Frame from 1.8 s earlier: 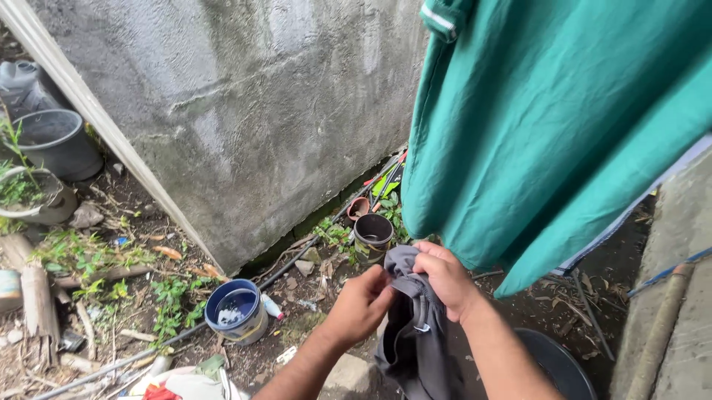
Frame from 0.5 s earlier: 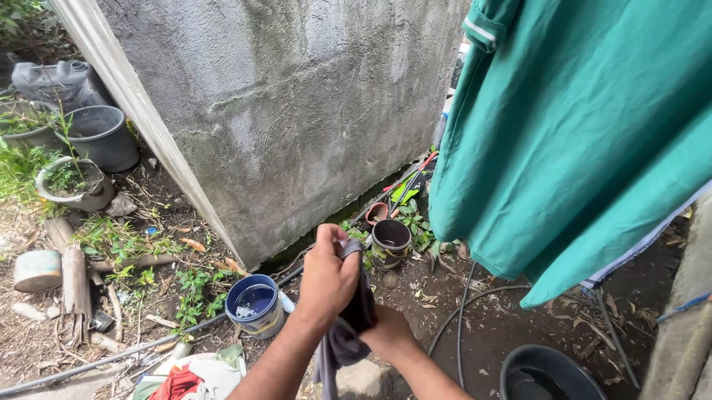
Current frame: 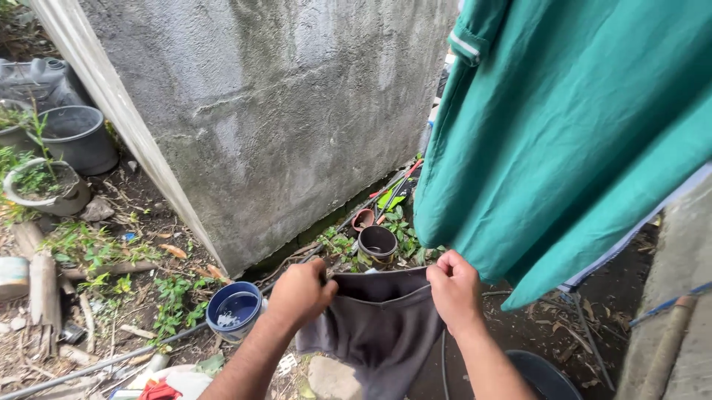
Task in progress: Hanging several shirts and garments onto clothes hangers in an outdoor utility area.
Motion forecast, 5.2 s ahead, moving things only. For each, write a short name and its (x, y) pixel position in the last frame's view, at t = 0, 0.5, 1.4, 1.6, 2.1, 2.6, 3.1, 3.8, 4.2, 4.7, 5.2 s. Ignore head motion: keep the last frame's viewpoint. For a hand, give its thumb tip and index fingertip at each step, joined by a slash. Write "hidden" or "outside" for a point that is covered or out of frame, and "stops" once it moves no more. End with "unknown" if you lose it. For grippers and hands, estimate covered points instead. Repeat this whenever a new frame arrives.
dark gray V-neck T-shirt: (376, 333) (390, 270) outside outside outside outside outside (314, 157) (318, 203) (357, 193) (368, 200)
thick blue plastic hanger: hidden hidden hidden hidden hidden outside hidden (468, 55) (385, 91) (470, 95) (508, 69)
left hand: (332, 282)/(322, 279) (323, 179)/(333, 180) outside outside outside outside outside (343, 18)/(333, 16) (353, 80)/(345, 75) (351, 101)/(353, 95) (422, 90)/(426, 76)
right hand: (433, 271)/(438, 279) (455, 216)/(461, 231) outside unknown

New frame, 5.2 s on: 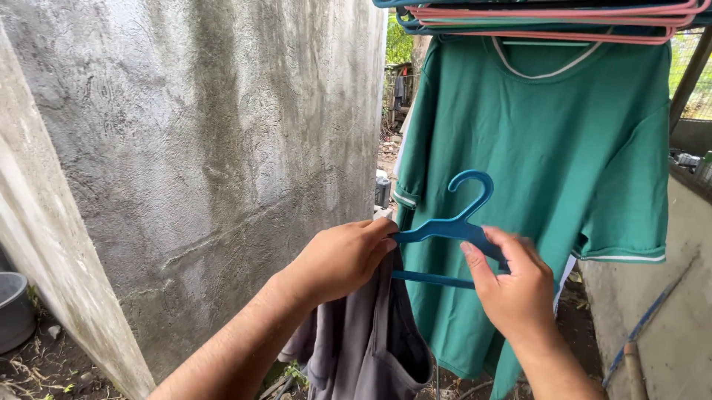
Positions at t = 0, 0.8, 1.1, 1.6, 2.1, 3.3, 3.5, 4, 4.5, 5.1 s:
dark gray V-neck T-shirt: (365, 344) (379, 353) (404, 366) (420, 370) (420, 365) (514, 268) (538, 253) (566, 239) (569, 216) (571, 138)
thick blue plastic hanger: (451, 228) (400, 249) (407, 275) (420, 243) (424, 243) (508, 165) (549, 139) (583, 120) (582, 86) outside
bunch of colorful plastic hangers: (540, 19) (540, 19) (540, 19) (540, 19) (540, 19) (540, 19) (540, 19) outside outside outside
left hand: (391, 245)/(390, 231) (345, 264)/(350, 251) (352, 284)/(359, 269) (359, 265)/(361, 253) (364, 260)/(368, 246) (444, 187)/(442, 176) (487, 115)/(474, 112) (470, 19)/(508, 11) outside outside
right hand: (468, 245)/(485, 232) (490, 327)/(477, 313) (512, 308)/(503, 300) (496, 292)/(491, 265) (496, 271)/(494, 265) (571, 204)/(569, 191) (610, 182)/(612, 170) (644, 159)/(650, 155) (645, 129)/(651, 122) (608, 4)/outside

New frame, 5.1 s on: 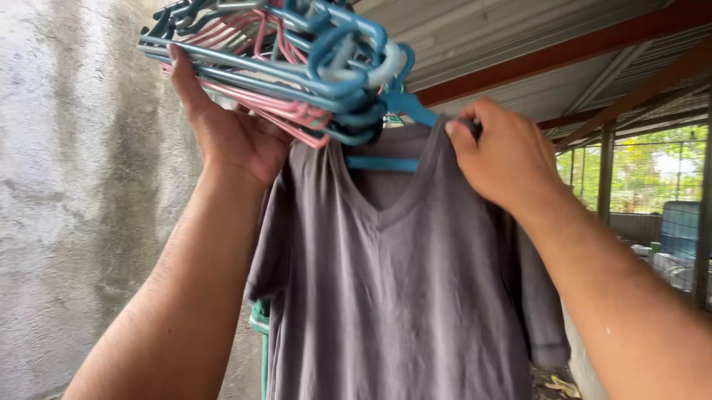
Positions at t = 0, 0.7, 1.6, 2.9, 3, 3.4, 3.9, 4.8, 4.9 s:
dark gray V-neck T-shirt: (395, 283) (370, 276) (423, 285) (430, 334) stops
thick blue plastic hanger: (400, 104) hidden (422, 165) (407, 177) (407, 177) hidden hidden hidden hidden
bunch of colorful plastic hangers: (278, 69) (307, 93) (328, 88) (355, 140) (355, 140) hidden hidden hidden hidden
left hand: (166, 57)/(264, 48) (209, 75)/(294, 77) (210, 86)/(290, 85) (202, 226)/(226, 227) (186, 276)/(194, 267) outside outside outside outside
right hand: (452, 128)/(465, 122) (416, 127)/(420, 120) (455, 167)/(458, 166) (392, 248)/(400, 218) (357, 281)/(363, 248) outside outside outside outside

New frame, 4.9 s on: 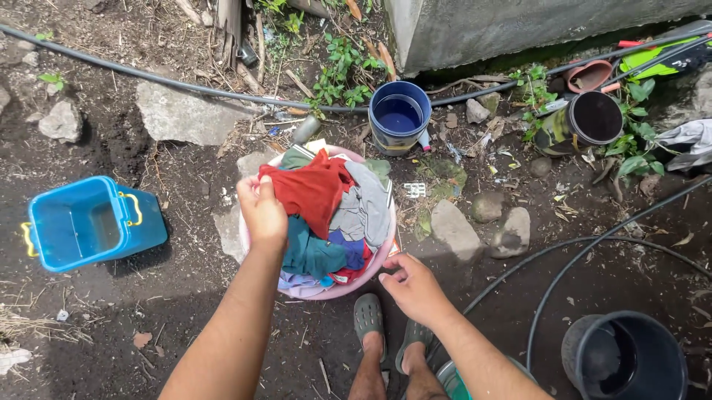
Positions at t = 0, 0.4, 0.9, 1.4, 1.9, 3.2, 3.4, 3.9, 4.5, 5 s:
red sleeveless shirt: (309, 191) (366, 206) (347, 254) (244, 280) (367, 301) outside outside outside outside outside
light gray garment: (365, 204) (365, 204) (377, 195) (372, 189) (371, 251) hidden hidden hidden hidden hidden
left hand: (266, 179)/(265, 182) (347, 208)/(347, 194) (304, 217)/(299, 205) (162, 297)/(154, 296) (353, 320)/(350, 311) outside outside outside outside outside
right hand: (382, 279)/(385, 267) (364, 257)/(395, 199) (391, 227)/(403, 213) (355, 207)/(355, 202) (376, 304)/(354, 251) outside outside outside outside outside

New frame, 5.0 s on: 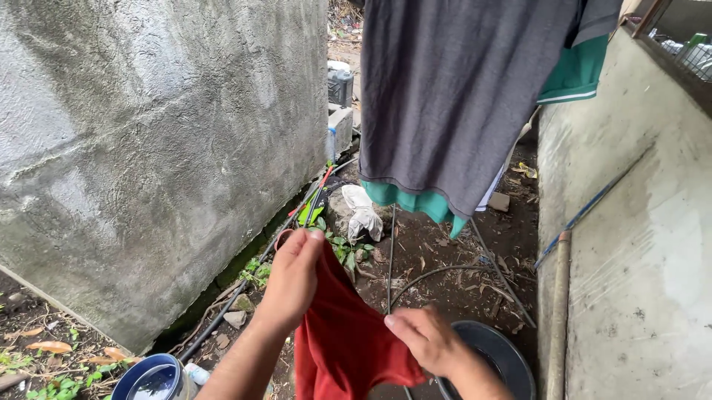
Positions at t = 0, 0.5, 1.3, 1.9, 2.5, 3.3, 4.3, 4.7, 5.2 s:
red sleeveless shirt: (339, 339) (358, 353) (381, 311) (352, 321) (365, 317) (352, 285) (191, 63) (232, 53) (215, 59)
left hand: (311, 231)/(316, 248) (367, 271)/(363, 279) (368, 291)/(365, 290) (296, 223)/(291, 218) (310, 278)/(312, 266) (300, 205)/(318, 203) outside outside outside
right hand: (392, 318)/(410, 340) (365, 279)/(363, 273) (406, 255)/(405, 259) (425, 261)/(435, 264) (445, 238)/(448, 238) (440, 196)/(429, 197) unknown

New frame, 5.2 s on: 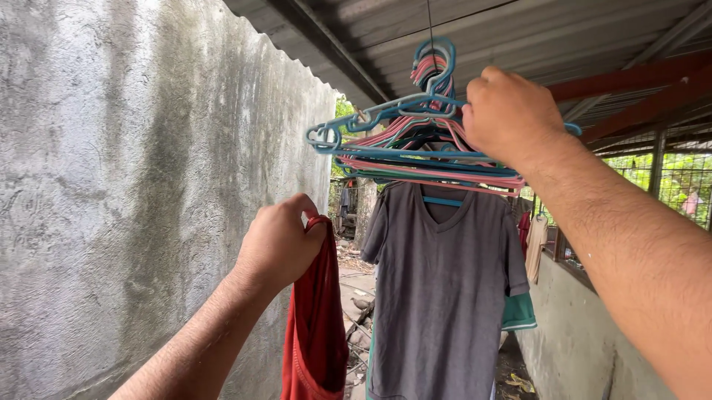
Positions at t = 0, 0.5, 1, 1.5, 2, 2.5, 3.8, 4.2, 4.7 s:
red sleeveless shirt: (314, 328) (271, 390) outside outside outside outside outside outside outside
thin blue plastic hanger: (431, 98) (437, 130) (351, 346) (328, 374) (363, 356) (368, 379) (335, 397) (380, 364) (423, 314)
left hand: (318, 225)/(311, 220) (286, 267)/(279, 260) (255, 362)/(248, 357) outside/(276, 396) (291, 397)/(301, 385) outside outside outside/(310, 382) (357, 343)/(362, 327)
right hand: (467, 110)/(478, 107) (467, 161)/(464, 148) (393, 359)/(388, 345) (364, 394)/(360, 374) (386, 373)/(381, 359) outside outside/(423, 393) (448, 380)/(443, 377) (484, 329)/(482, 328)

